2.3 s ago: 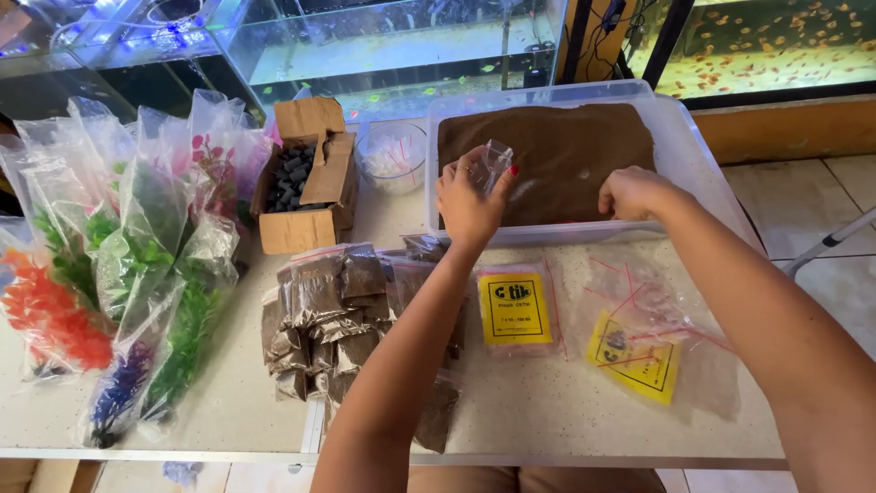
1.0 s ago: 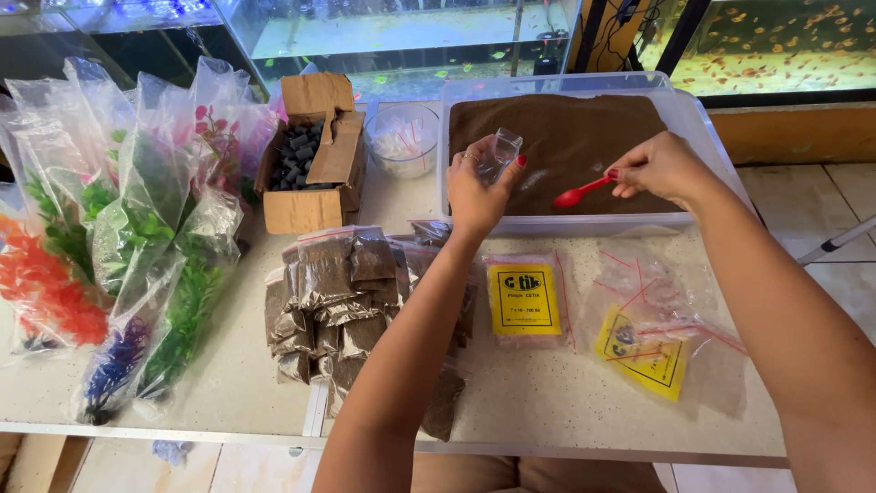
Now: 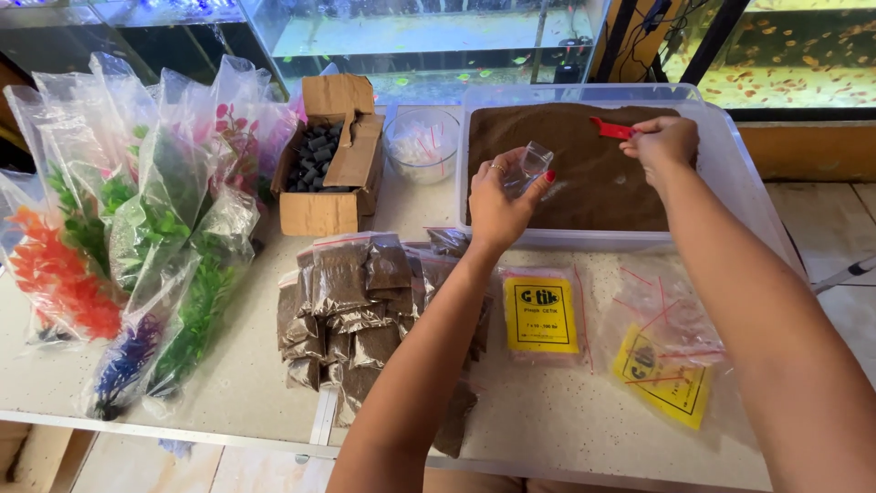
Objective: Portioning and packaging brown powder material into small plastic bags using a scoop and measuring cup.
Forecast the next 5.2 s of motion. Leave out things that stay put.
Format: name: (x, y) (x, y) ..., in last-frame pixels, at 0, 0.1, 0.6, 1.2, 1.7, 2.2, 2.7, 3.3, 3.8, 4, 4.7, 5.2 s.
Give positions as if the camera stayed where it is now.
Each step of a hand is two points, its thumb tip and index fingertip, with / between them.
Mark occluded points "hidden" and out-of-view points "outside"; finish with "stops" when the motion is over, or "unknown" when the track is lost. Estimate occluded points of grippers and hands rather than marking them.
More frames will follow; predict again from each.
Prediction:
red plastic measuring spoon: (615, 130) (602, 134) (562, 170) (570, 216) (605, 185) (610, 158) (584, 168) (615, 175) (582, 219) (588, 212) (614, 148) (571, 166)
small clear zip bag: (526, 168) (525, 169) (522, 167) (530, 169) (541, 178) (544, 188) (537, 189) (540, 170) (539, 172) (540, 172) (545, 183) (540, 182)
left hand: (553, 178)/(525, 154) (552, 178)/(524, 154) (549, 175)/(520, 153) (556, 181)/(528, 155) (565, 195)/(542, 166) (562, 200)/(552, 174) (569, 198)/(553, 171) (562, 182)/(539, 164) (560, 183)/(538, 161) (561, 184)/(540, 162) (564, 194)/(547, 172) (571, 195)/(543, 174)
right hand: (637, 135)/(634, 127) (618, 142)/(616, 130) (586, 168)/(582, 156) (585, 208)/(580, 203) (634, 174)/(630, 164) (650, 146)/(638, 142) (612, 148)/(597, 146) (644, 173)/(636, 166) (600, 212)/(594, 205) (606, 201)/(601, 192) (653, 134)/(642, 131) (592, 148)/(578, 146)

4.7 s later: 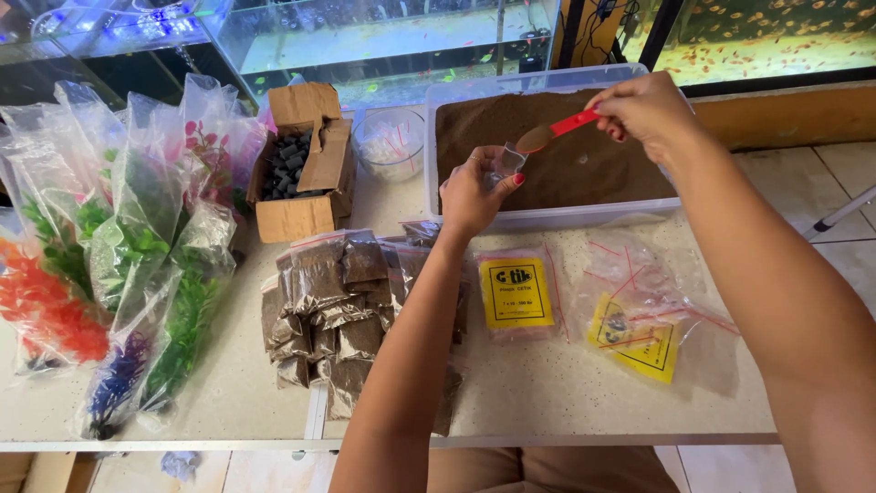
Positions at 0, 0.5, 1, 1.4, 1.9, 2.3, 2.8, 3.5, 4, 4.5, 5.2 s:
red plastic measuring spoon: (563, 127) (522, 147) (554, 142) (529, 193) (564, 172) (575, 121) (528, 134) (556, 186) (572, 137) (528, 136) (571, 192)
left hand: (521, 176)/(504, 157) (527, 175)/(501, 159) (518, 167)/(495, 149) (516, 161)/(494, 147) (515, 164)/(495, 145) (521, 171)/(499, 152) (522, 172)/(502, 152) (521, 167)/(497, 151) (523, 171)/(498, 159) (520, 172)/(499, 151) (528, 159)/(498, 145)
right hand: (596, 111)/(586, 109) (539, 129)/(526, 128) (584, 135)/(573, 131) (544, 185)/(539, 179) (584, 160)/(579, 150) (607, 106)/(599, 104) (552, 112)/(535, 125) (579, 174)/(571, 170) (613, 123)/(606, 115) (553, 116)/(536, 114) (588, 189)/(582, 185)

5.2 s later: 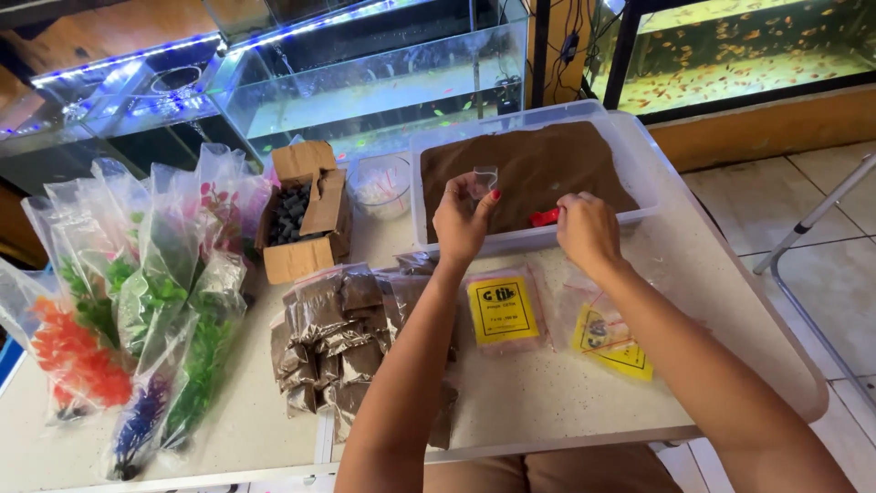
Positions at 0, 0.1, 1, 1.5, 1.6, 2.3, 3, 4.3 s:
red plastic measuring spoon: (547, 216) (547, 218) (538, 225) stops
small clear zip bag: (479, 188) (484, 188) (510, 241) (532, 275) (531, 280) (517, 315) (511, 313) (504, 330)
left hand: (501, 191)/(475, 181) (506, 189)/(479, 179) (537, 234)/(499, 227) (506, 253)/(505, 256) (502, 259)/(502, 261) (487, 294)/(491, 302) (505, 297)/(503, 298) (501, 310)/(492, 314)
right hand: (562, 213)/(556, 210) (562, 217)/(557, 214) (518, 255)/(523, 246) (543, 258)/(544, 261) (541, 264)/(543, 261) (533, 286)/(536, 285) (531, 304)/(532, 294) (514, 302)/(519, 303)

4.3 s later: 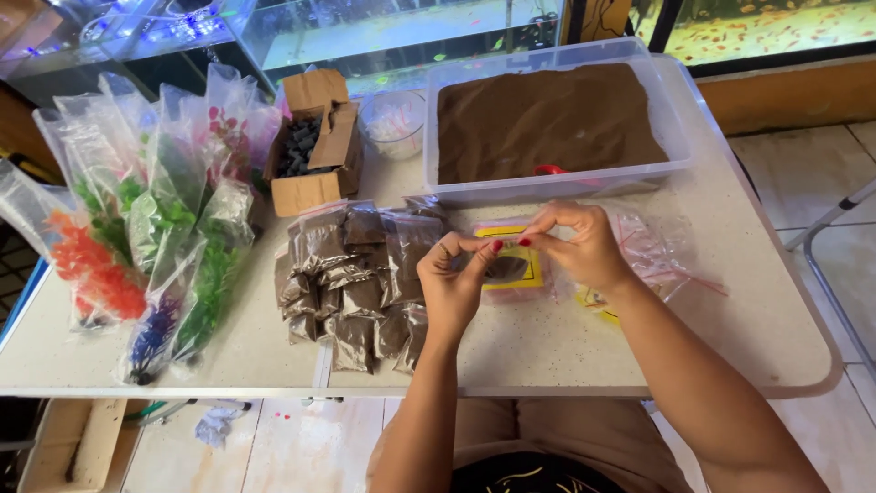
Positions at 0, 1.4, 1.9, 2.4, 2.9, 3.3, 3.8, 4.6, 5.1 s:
small clear zip bag: (505, 262) (505, 251) (362, 271) (364, 287) (365, 292) stops
small clear zip bag: hidden hidden hidden hidden (619, 262) (622, 228) (558, 199) (563, 173) (548, 181)
left hand: (505, 244)/(496, 247) (523, 267)/(509, 259) (375, 287)/(347, 275) (409, 299)/(368, 263) (405, 294)/(369, 265) (446, 286)/(448, 273) (557, 211)/(556, 211) (582, 216)/(578, 209) (563, 216)/(554, 208)
right hand: (519, 238)/(525, 240) (530, 218)/(527, 216) (545, 198)/(542, 191) (626, 190)/(611, 190) (608, 257)/(608, 232) (614, 191)/(619, 185) (572, 189)/(571, 173) (578, 196)/(588, 196) (559, 192)/(559, 202)

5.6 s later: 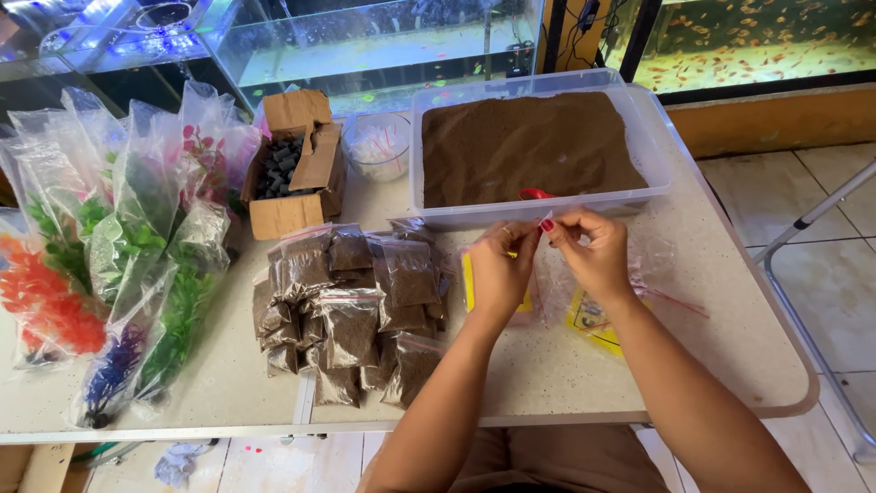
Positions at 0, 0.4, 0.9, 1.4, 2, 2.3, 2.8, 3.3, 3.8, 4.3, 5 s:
small clear zip bag: (534, 236) (533, 237) (532, 230) (525, 228) (523, 230) (515, 220) (532, 213) (521, 217) (533, 213) (540, 236) (545, 228)
left hand: (536, 232)/(540, 231) (546, 241)/(541, 242) (541, 238)/(539, 240) (542, 237)/(538, 239) (539, 226)/(530, 229) (539, 224)/(536, 229) (520, 235)/(519, 239) (541, 239)/(537, 242) (540, 240)/(538, 227) (556, 261)/(547, 203) (556, 254)/(538, 207)
right hand: (539, 220)/(545, 231) (537, 225)/(543, 230) (534, 230)/(543, 225) (534, 230)/(538, 230) (521, 243)/(525, 222) (534, 232)/(533, 227) (563, 226)/(564, 230) (541, 223)/(538, 221) (565, 218)/(560, 207) (544, 224)/(547, 210) (567, 214)/(565, 203)

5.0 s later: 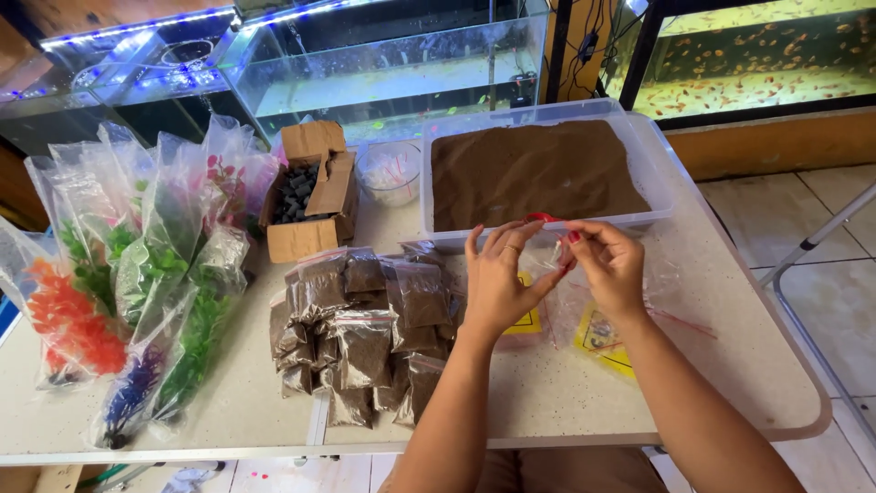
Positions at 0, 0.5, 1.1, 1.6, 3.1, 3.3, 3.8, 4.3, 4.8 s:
red plastic measuring spoon: (542, 216) (542, 216) (553, 210) (616, 158) (523, 209) (540, 197) (544, 153) (508, 159) (527, 150)
small clear zip bag: (550, 248) (482, 225) (490, 223) (507, 200) (478, 177) (483, 176) (498, 187) (498, 185) (482, 175)
left hand: (562, 274)/(543, 228) (506, 232)/(469, 206) (514, 232)/(479, 205) (526, 212)/(495, 175) (493, 184)/(468, 158) (496, 186)/(472, 158) (503, 204)/(491, 167) (506, 204)/(493, 170) (495, 185)/(469, 161)
right hand: (572, 234)/(569, 224) (599, 203)/(593, 196) (576, 213)/(574, 215) (639, 170)/(635, 174) (536, 212)/(527, 208) (558, 197)/(550, 190) (578, 151)/(569, 147) (538, 154)/(528, 154) (557, 157)/(551, 152)

